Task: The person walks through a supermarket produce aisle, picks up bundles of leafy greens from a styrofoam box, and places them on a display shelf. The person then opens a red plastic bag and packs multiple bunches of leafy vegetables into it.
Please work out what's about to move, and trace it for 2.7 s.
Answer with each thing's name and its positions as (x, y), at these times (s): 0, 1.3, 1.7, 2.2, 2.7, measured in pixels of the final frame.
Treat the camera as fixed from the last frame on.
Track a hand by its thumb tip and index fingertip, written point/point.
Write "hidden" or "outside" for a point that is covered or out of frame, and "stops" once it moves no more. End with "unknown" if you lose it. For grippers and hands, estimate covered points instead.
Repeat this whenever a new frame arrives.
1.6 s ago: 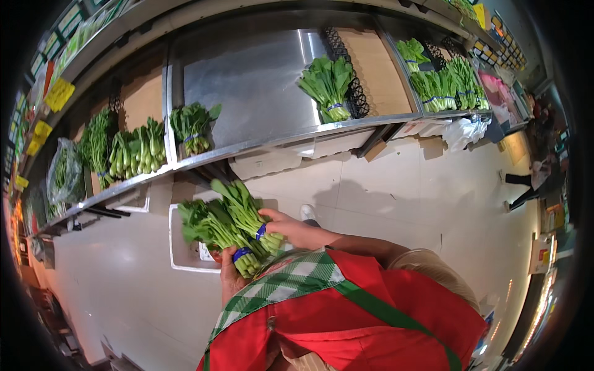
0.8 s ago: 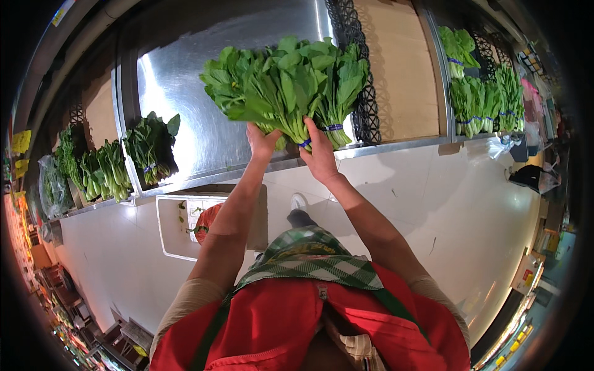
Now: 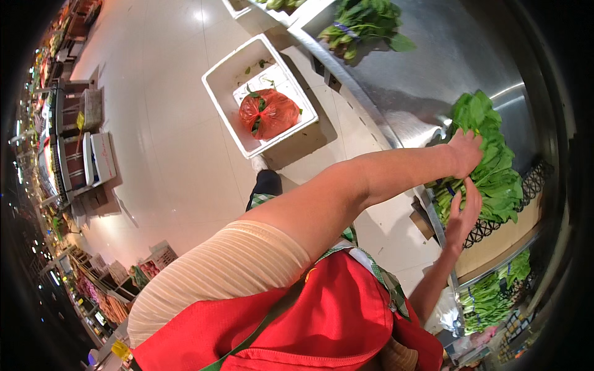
red plastic bag of greens: (268, 113) (241, 109) (215, 112) (414, 84) (451, 87)
left hand: (463, 167)/(472, 157) (214, 194)/(218, 192) (206, 123)/(235, 121) (334, 47)/(356, 59) (402, 19)/(403, 24)
right hand: (458, 194)/(472, 180) (262, 111)/(267, 117) (232, 137)/(240, 133) (482, 102)/(469, 96) (413, 112)/(435, 96)

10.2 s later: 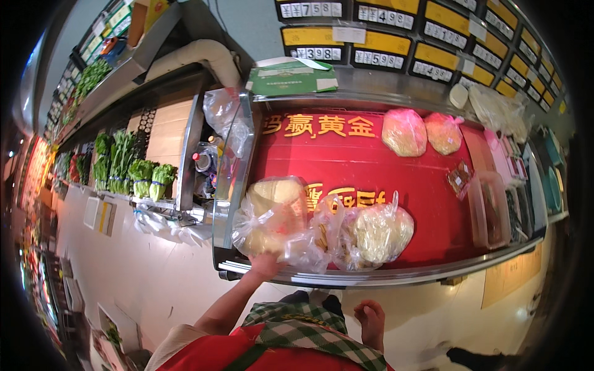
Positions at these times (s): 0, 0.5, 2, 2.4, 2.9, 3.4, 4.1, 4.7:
left hand: (283, 265)/(283, 256) (289, 288)/(290, 282) (160, 328)/(163, 329) (111, 287)/(113, 289) (85, 224)/(86, 224) (91, 232)/(92, 232) (89, 229)/(91, 230) (86, 229)/(87, 229)
right hand: (366, 308)/(364, 303) (344, 277)/(343, 276) (93, 248)/(94, 249) (90, 232)/(91, 233) (83, 185)/(82, 185) (87, 195)/(88, 195) (91, 198)/(94, 196) (98, 178)/(100, 179)

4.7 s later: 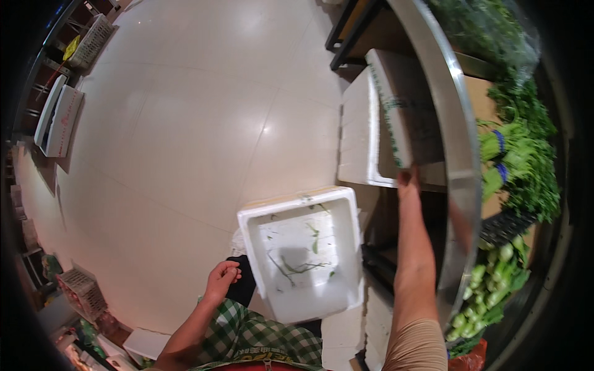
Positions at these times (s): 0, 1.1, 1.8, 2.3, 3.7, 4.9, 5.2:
red plastic bag of greens: (469, 358) (469, 358) (469, 358) (469, 358) (452, 370) stops
open white styrofoam box with yellow tape: (302, 253) (302, 253) (303, 244) (360, 188) hidden hidden hidden
white styrofoam box with green-printed lid: (388, 122) (370, 105) (375, 118) (375, 118) hidden hidden hidden
left hand: (233, 269)/(236, 265) (200, 253)/(203, 251) (259, 248)/(253, 229) (289, 195)/(271, 179) outside outside outside
right hand: (415, 165)/(409, 166) (412, 146)/(405, 142) (341, 284)/(348, 280) (378, 250)/(373, 252) outside stops

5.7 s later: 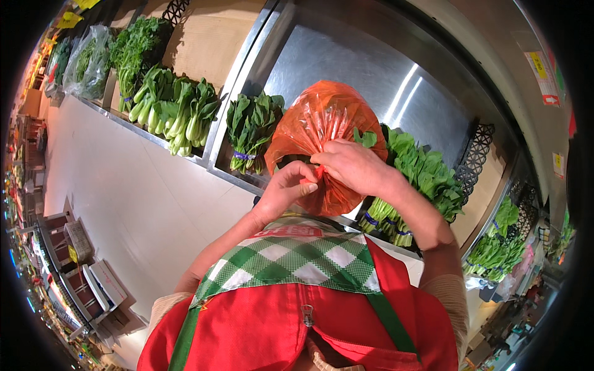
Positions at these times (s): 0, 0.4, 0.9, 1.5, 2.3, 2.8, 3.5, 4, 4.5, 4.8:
red plastic bag of greens: (326, 144) (319, 146) (314, 147) (320, 148) (324, 147) (319, 144) (317, 142) (320, 142) (315, 144) (316, 144)
left hand: (314, 188)/(311, 184) (314, 196)/(314, 189) (314, 183)/(310, 182) (315, 164)/(322, 162) (316, 173)/(325, 160) (316, 175)/(320, 159) (318, 173)/(320, 158) (316, 176)/(320, 164) (317, 172)/(322, 168) (319, 170)/(322, 166)
right hand: (329, 168)/(320, 162) (337, 173)/(332, 168) (327, 160)/(323, 153) (331, 176)/(333, 171) (327, 176)/(331, 163) (324, 171)/(330, 168) (318, 173)/(333, 169) (325, 177)/(331, 174) (333, 180)/(325, 182) (326, 157)/(330, 164)

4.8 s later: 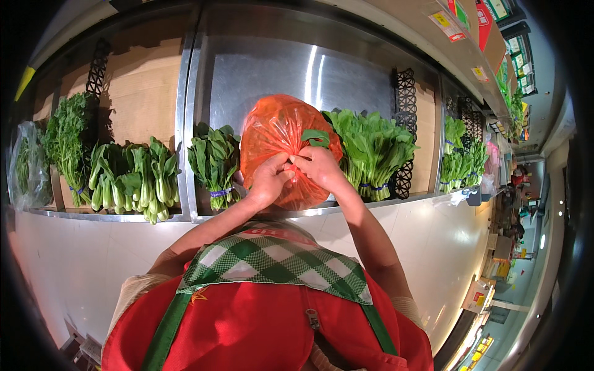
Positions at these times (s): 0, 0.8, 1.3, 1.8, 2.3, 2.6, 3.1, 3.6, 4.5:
red plastic bag of greens: (290, 150) (284, 144) (287, 138) (289, 142) (287, 156) (300, 149) (323, 157) stops
bunch of dark green leafy vegetables: hidden hidden hidden (292, 162) (292, 162) (292, 162) (317, 164) (317, 184) (317, 190)
left hand: (294, 172)/(295, 167) (297, 175)/(299, 160) (291, 176)/(294, 154) (236, 98)/(252, 82) (276, 117)/(274, 120) (314, 108)/(314, 95) (286, 178)/(290, 158) (296, 211)/(302, 190) (288, 198)/(289, 181)
right hand: (296, 158)/(300, 162) (310, 166)/(313, 162) (311, 174)/(310, 158) (319, 209)/(319, 201) (346, 187)/(343, 176) (347, 166)/(349, 153) (327, 160)/(337, 134) (318, 214)/(311, 177) (316, 203)/(314, 188)

